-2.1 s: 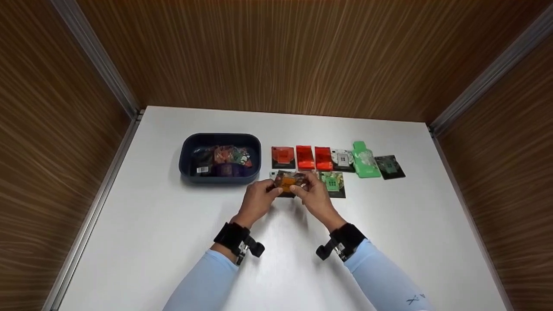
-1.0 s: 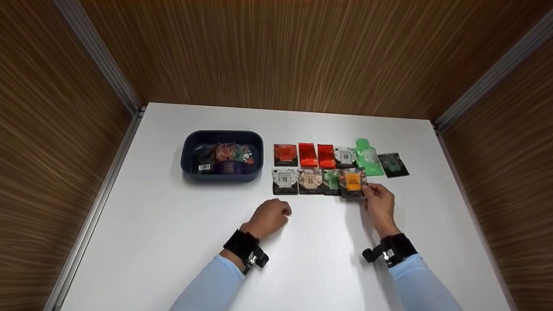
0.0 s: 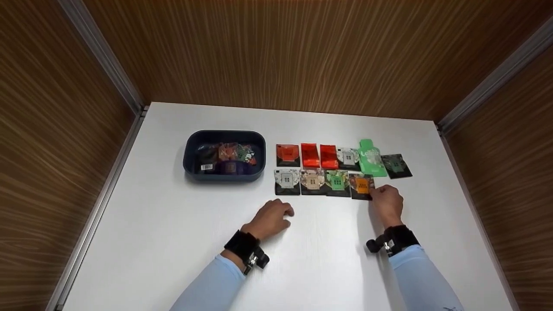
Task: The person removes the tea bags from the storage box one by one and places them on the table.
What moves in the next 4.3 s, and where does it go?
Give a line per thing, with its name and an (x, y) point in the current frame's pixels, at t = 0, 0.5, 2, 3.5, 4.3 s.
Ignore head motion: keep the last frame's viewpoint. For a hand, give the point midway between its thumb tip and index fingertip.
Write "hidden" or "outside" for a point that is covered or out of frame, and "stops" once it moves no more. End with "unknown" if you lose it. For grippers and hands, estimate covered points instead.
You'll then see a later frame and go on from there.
dark purple tea bag: (230, 168) (230, 168) (230, 168) (242, 151) (280, 167)
left hand: (295, 217) (295, 216) (244, 152) (242, 149) (279, 167)
right hand: (377, 190) (379, 191) (300, 174) (299, 183) (290, 180)

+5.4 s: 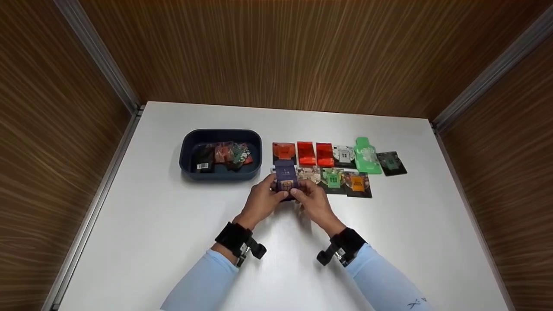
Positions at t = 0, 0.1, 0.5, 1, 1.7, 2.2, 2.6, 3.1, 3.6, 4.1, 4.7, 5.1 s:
dark purple tea bag: (286, 179) (289, 180) (310, 184) (367, 184) (380, 187) stops
left hand: (289, 181) (290, 182) (290, 202) (285, 212) (286, 212) (285, 212) (282, 206) (264, 175) (234, 150) (219, 157) (222, 154) (218, 151)
right hand: (297, 185) (299, 185) (323, 186) (380, 185) (394, 189) (396, 187) (377, 179) (329, 172) (295, 166) (289, 172) (290, 174) (293, 176)

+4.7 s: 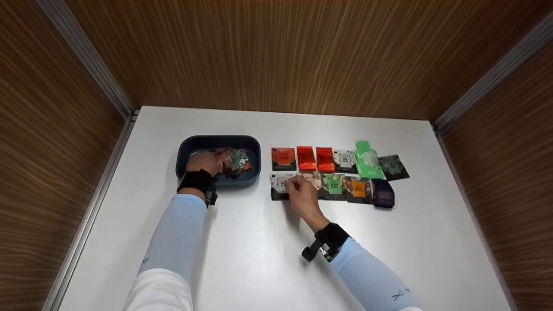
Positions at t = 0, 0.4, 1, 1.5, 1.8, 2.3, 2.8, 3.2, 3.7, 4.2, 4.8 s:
reddish-brown and black tea bag: hidden hidden (229, 149) (262, 170) (279, 184) (288, 195) (304, 198) (347, 198) (408, 195) (404, 195) (402, 193)
left hand: (220, 161) (216, 158) (229, 153) (259, 173) (275, 188) (287, 207) (294, 214) (287, 222) stops
right hand: (291, 182) (293, 183) (294, 185) (286, 187) (284, 192) (300, 201) (316, 204) (359, 203) (419, 199) stops

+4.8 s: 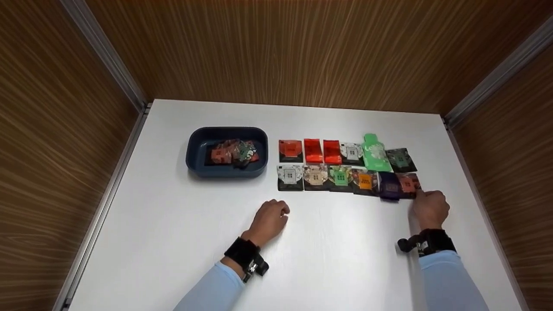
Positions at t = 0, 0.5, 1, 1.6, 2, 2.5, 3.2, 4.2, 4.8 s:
reddish-brown and black tea bag: (219, 155) (219, 155) (219, 155) (219, 155) (224, 157) (231, 159) (230, 159) (238, 148) (275, 196)
left hand: (292, 213) (292, 210) (281, 198) (257, 166) (234, 149) (229, 162) (228, 149) (242, 146) (280, 190)
right hand: (426, 193) (418, 181) (365, 177) (313, 175) (303, 180) (300, 185) (303, 190) (304, 191) (297, 194)

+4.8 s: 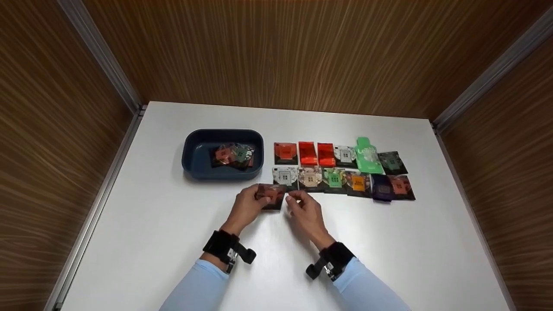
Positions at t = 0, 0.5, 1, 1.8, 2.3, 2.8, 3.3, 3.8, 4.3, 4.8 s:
reddish-brown and black tea bag: (270, 197) (282, 207) stops
left hand: (275, 191) (283, 205) (279, 213) (279, 215) (271, 203) (246, 155) (231, 148) (233, 153) (232, 147) (228, 151)
right hand: (292, 195) (297, 206) (300, 208) (301, 206) (304, 201) (306, 190) (304, 195) (304, 197) (303, 199) (301, 201)

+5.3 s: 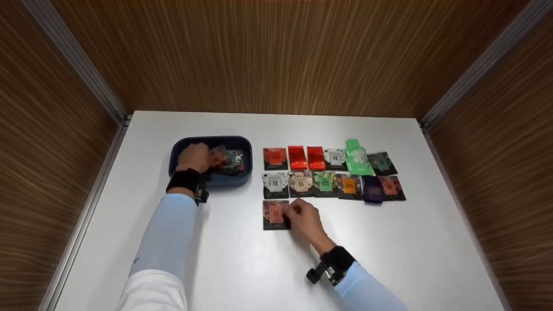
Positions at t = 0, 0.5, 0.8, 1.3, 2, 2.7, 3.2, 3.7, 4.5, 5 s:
reddish-brown and black tea bag: (216, 157) (225, 143) (247, 149) (280, 182) (294, 200) (307, 213) (303, 213) (303, 213) (298, 217) (298, 217)
left hand: (213, 159) (223, 144) (243, 154) (278, 186) (293, 212) (307, 227) (306, 232) (305, 229) (269, 175) (238, 147)
right hand: (292, 208) (293, 207) (295, 203) (294, 189) (307, 203) (321, 214) (320, 217) (320, 213) (301, 189) (293, 183)

